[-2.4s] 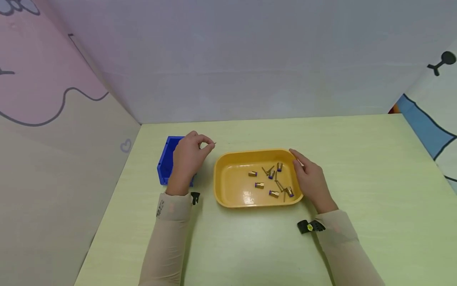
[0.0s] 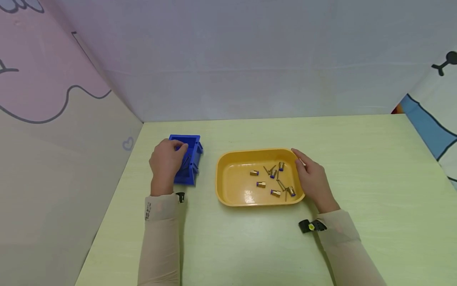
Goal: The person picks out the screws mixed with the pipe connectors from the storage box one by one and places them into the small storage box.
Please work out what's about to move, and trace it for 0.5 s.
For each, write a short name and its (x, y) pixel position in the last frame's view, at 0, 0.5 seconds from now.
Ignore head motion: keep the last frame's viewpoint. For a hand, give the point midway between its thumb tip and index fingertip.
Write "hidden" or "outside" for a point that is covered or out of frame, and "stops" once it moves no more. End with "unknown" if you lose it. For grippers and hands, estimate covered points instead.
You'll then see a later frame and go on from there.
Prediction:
left hand: (184, 145) (213, 140)

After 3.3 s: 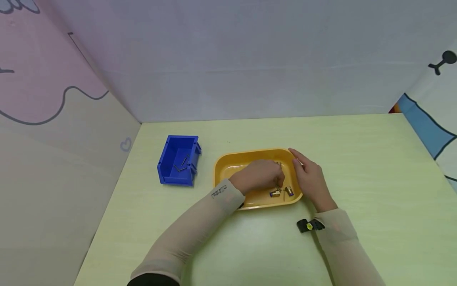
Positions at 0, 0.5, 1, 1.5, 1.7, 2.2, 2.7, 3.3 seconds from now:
thin metal screw: hidden hidden hidden (276, 175) (273, 169) (258, 165) (243, 164) (230, 163)
left hand: (277, 185) (276, 183) (279, 181) (278, 178) (278, 175) (263, 171) (241, 163) (229, 163)

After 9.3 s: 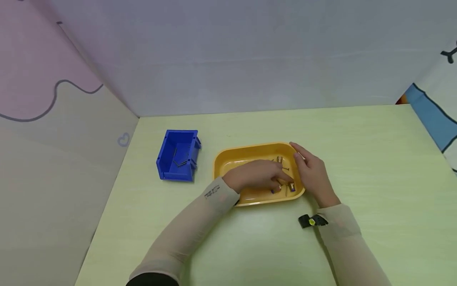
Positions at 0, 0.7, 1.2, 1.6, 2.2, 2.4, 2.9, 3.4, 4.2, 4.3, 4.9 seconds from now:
left hand: (285, 186) (287, 192) (288, 194) (289, 192) (286, 197) (284, 197) (281, 196) (283, 195) (282, 189) (281, 188) (289, 189)

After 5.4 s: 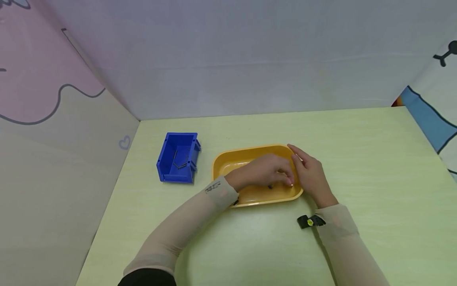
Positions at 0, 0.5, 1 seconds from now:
thin metal screw: (291, 184) (280, 158) (254, 141)
left hand: (291, 183) (279, 157) (253, 140)

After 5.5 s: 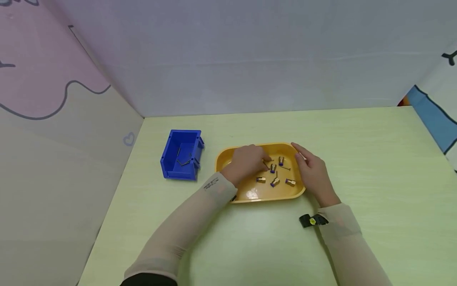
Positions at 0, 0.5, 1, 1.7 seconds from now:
thin metal screw: (266, 165) hidden hidden (263, 151)
left hand: (269, 164) (261, 163) (266, 162) (263, 154)

